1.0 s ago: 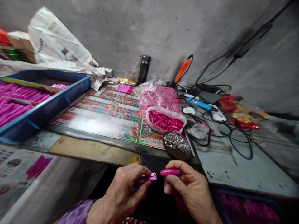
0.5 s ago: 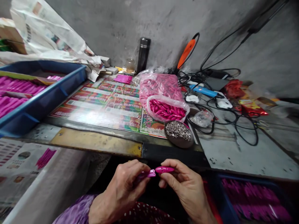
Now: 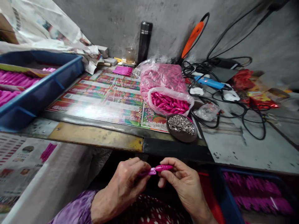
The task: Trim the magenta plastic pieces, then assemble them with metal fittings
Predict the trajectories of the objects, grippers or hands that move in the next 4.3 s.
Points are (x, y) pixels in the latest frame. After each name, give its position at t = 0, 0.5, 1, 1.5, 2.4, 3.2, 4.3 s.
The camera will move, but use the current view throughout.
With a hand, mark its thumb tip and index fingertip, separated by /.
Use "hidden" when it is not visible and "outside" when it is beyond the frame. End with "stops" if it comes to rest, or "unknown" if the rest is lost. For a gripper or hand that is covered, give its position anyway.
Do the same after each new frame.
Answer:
pair of magenta plastic sticks: (148, 172) (144, 180) hidden hidden hidden hidden hidden
glossy magenta tapered cap: (164, 168) (156, 177) (156, 184) (157, 185) (160, 165) (157, 161) (156, 168)
left hand: (146, 173)/(150, 175) (147, 180)/(148, 182) (150, 185)/(149, 187) (151, 186)/(150, 188) (152, 163)/(156, 164) (148, 160)/(152, 161) (148, 167)/(149, 171)
right hand: (160, 169)/(159, 168) (151, 179)/(151, 176) (153, 184)/(151, 184) (153, 186)/(151, 186) (189, 148)/(185, 145) (177, 139)/(179, 132) (166, 159)/(166, 166)

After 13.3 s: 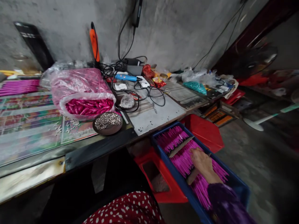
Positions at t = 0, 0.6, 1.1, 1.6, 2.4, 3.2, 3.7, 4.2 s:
magenta plastic stick: hidden hidden (62, 186) (67, 186) (73, 185) (72, 184) (49, 155) (34, 129)
magenta plastic stick: hidden hidden (135, 155) (86, 177) (90, 177) (91, 176) (71, 148) (48, 127)
right hand: (188, 153)/(190, 153) (185, 150)/(189, 154) (127, 157)/(131, 151) (75, 185)/(79, 166) (80, 184)/(83, 166) (78, 185)/(84, 165) (56, 156)/(64, 137) (19, 134)/(41, 120)

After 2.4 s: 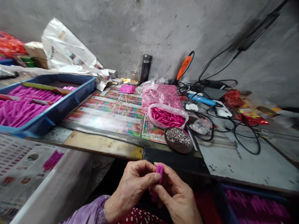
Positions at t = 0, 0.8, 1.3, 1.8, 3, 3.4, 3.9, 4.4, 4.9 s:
magenta plastic stick: (156, 180) (155, 179) (160, 149) (160, 128) (160, 156) (149, 155) (144, 152) (144, 152) (144, 162)
magenta plastic stick: (159, 181) (159, 180) (163, 150) (163, 129) (163, 158) (150, 157) (145, 154) (145, 154) (145, 164)
glossy magenta tapered cap: hidden hidden hidden hidden hidden hidden hidden (177, 119) (165, 158)
left hand: (163, 174)/(159, 179) (163, 174)/(159, 178) (170, 143)/(163, 149) (170, 121)/(164, 126) (164, 160)/(158, 163) (152, 157)/(151, 160) (145, 153)/(145, 156) (145, 154)/(146, 156) (147, 164)/(148, 166)
right hand: (153, 182)/(152, 165) (152, 181)/(151, 164) (156, 150)/(156, 136) (155, 127)/(154, 120) (159, 156)/(159, 158) (177, 129)/(174, 131) (175, 120)/(175, 120) (175, 119)/(174, 118) (167, 158)/(164, 155)

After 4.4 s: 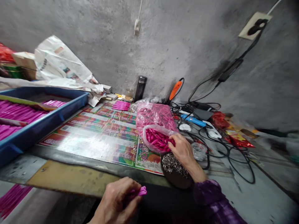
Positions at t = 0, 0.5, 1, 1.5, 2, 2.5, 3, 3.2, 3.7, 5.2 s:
magenta plastic stick: (137, 192) (138, 211) outside outside outside outside outside outside hidden (137, 223)
magenta plastic stick: (138, 194) (139, 215) outside outside outside outside outside outside hidden hidden
glossy magenta tapered cap: (171, 142) (164, 205) outside outside outside outside outside outside outside (151, 220)
left hand: (138, 194)/(140, 197) (141, 215)/(142, 218) outside outside outside outside outside outside outside (141, 218)/(145, 222)
right hand: (170, 142)/(169, 141) (166, 204)/(163, 200) outside outside outside outside outside outside outside (179, 185)/(179, 174)

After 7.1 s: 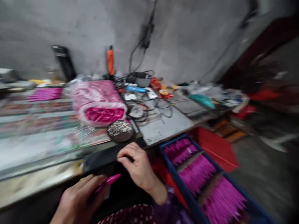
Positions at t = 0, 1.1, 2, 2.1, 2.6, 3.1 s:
glossy magenta tapered cap: (113, 179) hidden (101, 172) (102, 171) (103, 175) (99, 181)
left hand: (108, 187)/(110, 185) (96, 188)/(101, 193) (91, 177)/(96, 178) (92, 177)/(96, 178) (92, 180)/(97, 181) (94, 184)/(96, 189)
right hand: (118, 156)/(118, 161) (109, 184)/(102, 187) (123, 141)/(127, 132) (122, 140)/(125, 133) (124, 138)/(123, 140) (105, 169)/(102, 175)

